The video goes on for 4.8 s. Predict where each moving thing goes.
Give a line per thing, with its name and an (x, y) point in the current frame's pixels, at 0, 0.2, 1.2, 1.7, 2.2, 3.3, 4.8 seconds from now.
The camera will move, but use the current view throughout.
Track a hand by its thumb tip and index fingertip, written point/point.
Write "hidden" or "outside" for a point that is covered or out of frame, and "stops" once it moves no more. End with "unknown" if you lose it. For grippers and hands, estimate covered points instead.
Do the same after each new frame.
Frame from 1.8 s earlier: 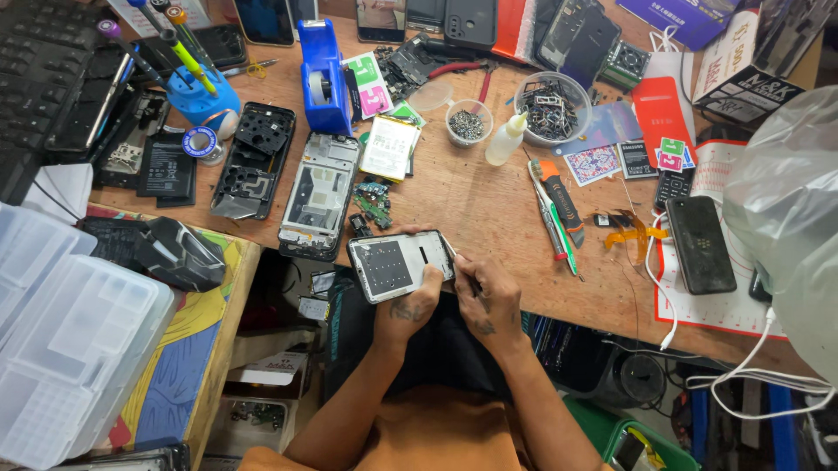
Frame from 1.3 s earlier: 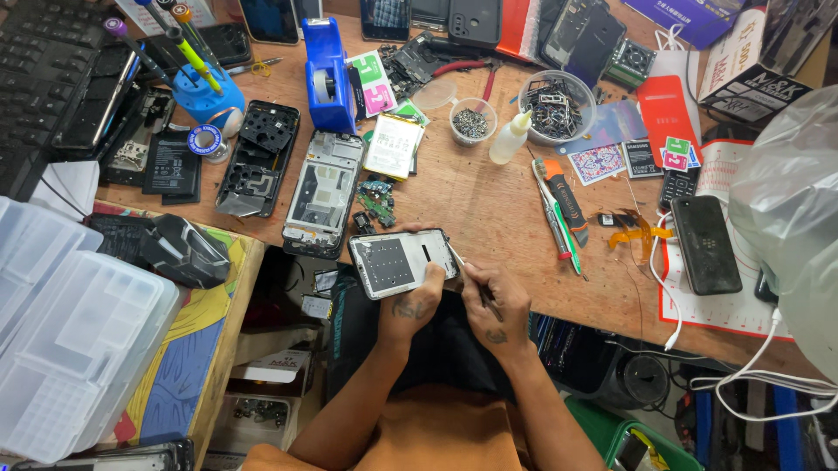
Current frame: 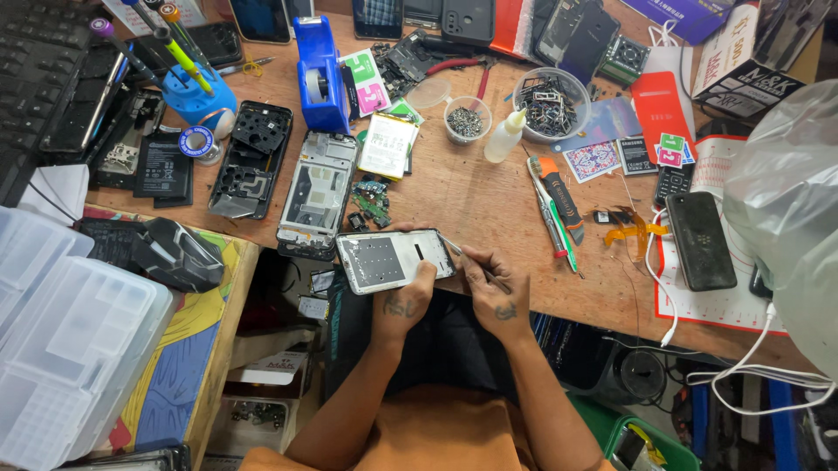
silver and black phone frame: (395, 260) (396, 261) (397, 267) (400, 317) (422, 321) (386, 300) (419, 308)
metal tweezers: (474, 264) (477, 263) (494, 245) (488, 261) (485, 265) (495, 263) (470, 269)
left hand: (426, 265)/(414, 233) (427, 266)/(410, 231) (425, 270)/(413, 234) (435, 317)/(422, 267) (446, 315)/(449, 270) (423, 301)/(404, 252) (435, 316)/(435, 322)
right hand: (467, 260)/(462, 251) (469, 259)/(464, 249) (501, 266)/(501, 249) (453, 280)/(459, 263) (462, 268)/(470, 273) (464, 279)/(470, 263) (452, 282)/(455, 273)

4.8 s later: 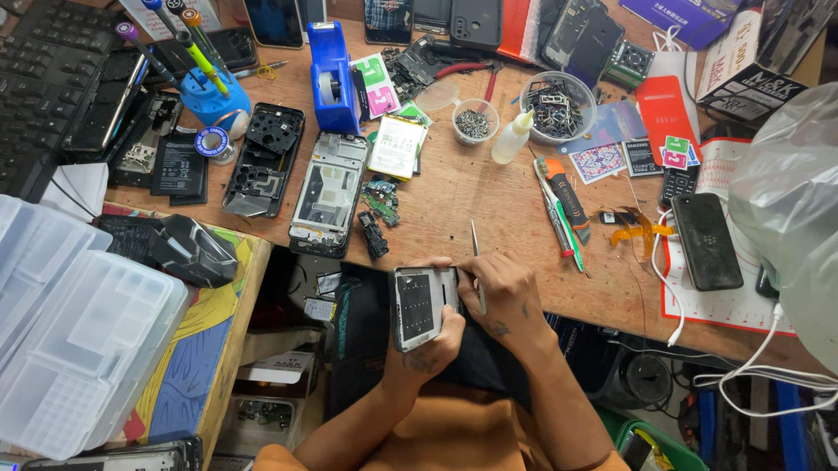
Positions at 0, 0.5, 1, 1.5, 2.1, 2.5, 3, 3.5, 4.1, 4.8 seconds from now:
silver and black phone frame: (427, 305) (427, 304) (424, 301) (414, 296) (401, 285) (394, 278) (408, 254) (425, 253) (418, 257) (407, 262)
left hand: (442, 314)/(442, 320) (442, 313)/(439, 314) (439, 311)/(437, 310) (439, 302)/(435, 304) (433, 294)/(421, 253) (410, 269)/(415, 252) (410, 242)/(428, 249) (444, 248)/(443, 262) (426, 247)/(442, 249) (406, 254)/(432, 247)
right hand: (460, 279)/(463, 270) (464, 276)/(466, 270) (459, 274)/(465, 267) (455, 274)/(463, 267) (469, 260)/(470, 270) (463, 270)/(461, 271) (456, 277)/(455, 275) stops

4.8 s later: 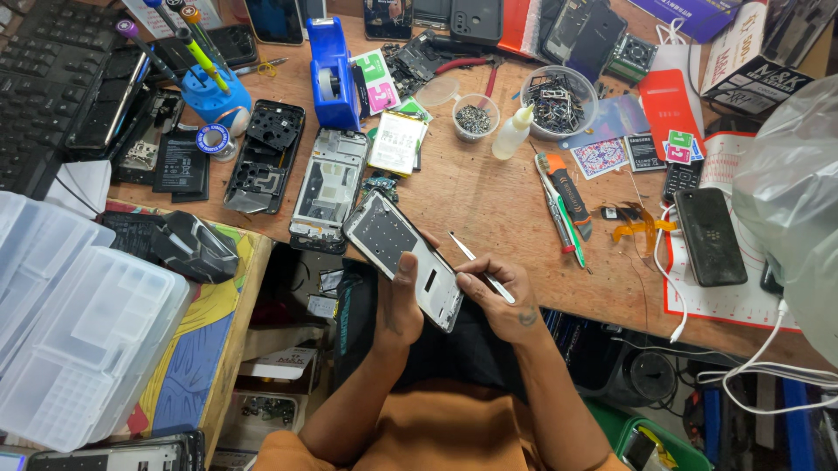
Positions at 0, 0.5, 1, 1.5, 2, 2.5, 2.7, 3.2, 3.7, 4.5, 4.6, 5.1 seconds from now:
silver and black phone frame: (405, 260) (397, 259) (397, 254) (397, 256) (406, 278) (413, 295) (405, 293) (395, 282) (397, 280) (441, 304) (442, 304) (426, 295)
left hand: (403, 252)/(430, 246) (398, 252)/(422, 244) (394, 237)/(424, 244) (402, 246)/(423, 243) (458, 281)/(426, 233) (466, 283)/(419, 241) (459, 282)/(409, 240) (457, 291)/(409, 235) (455, 290)/(409, 235) (495, 320)/(448, 247) (495, 319)/(448, 246) (486, 311)/(436, 243)
right hand: (461, 278)/(459, 274) (458, 273)/(454, 272) (468, 274)/(457, 276) (455, 285)/(446, 275) (461, 283)/(457, 254) (468, 264)/(463, 269) (472, 269)/(461, 267) (468, 267)/(459, 264) (468, 263)/(458, 269) (465, 274)/(469, 267) stops

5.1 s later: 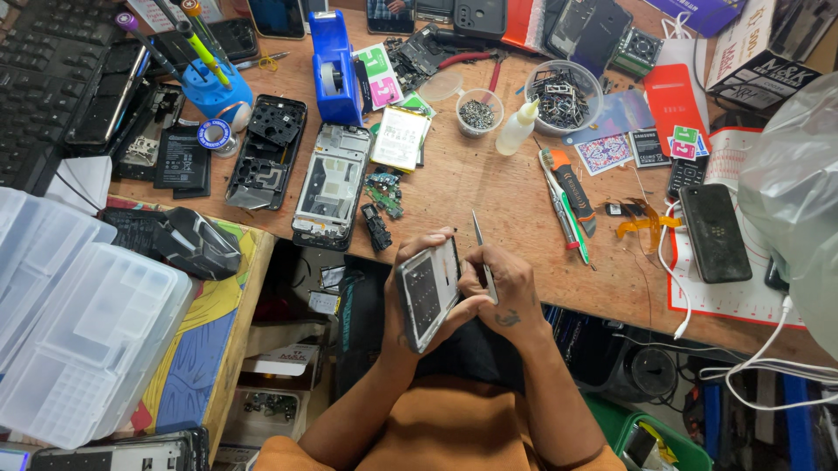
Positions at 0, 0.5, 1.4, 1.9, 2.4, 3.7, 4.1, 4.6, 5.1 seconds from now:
silver and black phone frame: (428, 292) (400, 272) (440, 305) (467, 310) (468, 309) (415, 264) stops
metal tweezers: (484, 256) (493, 260) (483, 261) (487, 269) (488, 266) (493, 249) (496, 251) (500, 268) (502, 274)
left hand: (489, 308)/(439, 240) (460, 284)/(414, 227) (500, 314)/(447, 245) (510, 316)/(469, 247) (513, 319)/(471, 247) (430, 275)/(446, 246) stops
right hand: (464, 272)/(473, 265) (472, 273)/(473, 268) (464, 269)/(466, 265) (474, 286)/(478, 275) (471, 285)/(483, 277) (494, 258)/(477, 247) (495, 255)/(483, 239) (499, 264)/(487, 265) (499, 272)/(486, 271)

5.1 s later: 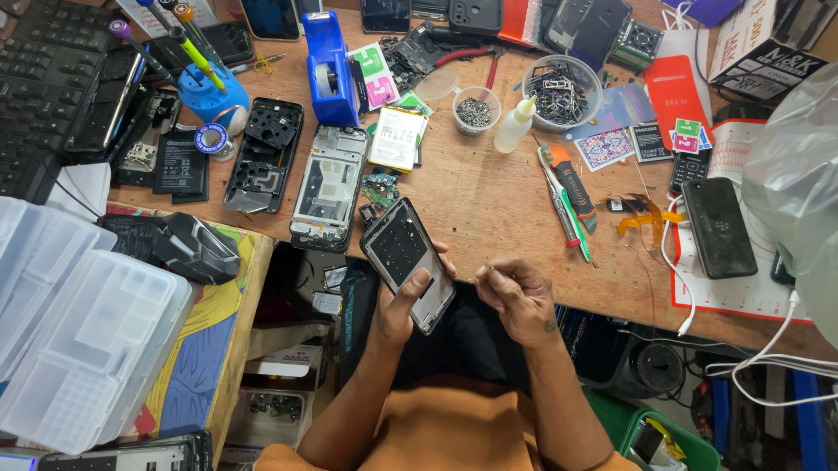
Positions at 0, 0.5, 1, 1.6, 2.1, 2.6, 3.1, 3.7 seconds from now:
silver and black phone frame: (409, 266) (384, 254) (361, 252) (374, 244) (400, 259) (424, 248) (448, 243) (430, 237)
metal tweezers: (500, 275) (536, 269) (531, 267) hidden hidden hidden hidden hidden
left hand: (423, 272)/(439, 246) (401, 260)/(413, 232) (377, 258)/(392, 227) (350, 245)/(405, 217) (371, 246)/(433, 237) (385, 223)/(376, 208) (417, 249)/(449, 225) (423, 250)/(441, 220)
right hand: (497, 272)/(484, 272) (511, 259)/(509, 253) (469, 247)/(455, 221) (462, 281)/(464, 274) (455, 290)/(452, 274) (468, 293)/(465, 281) (452, 313)/(464, 291) (552, 268)/(540, 262)

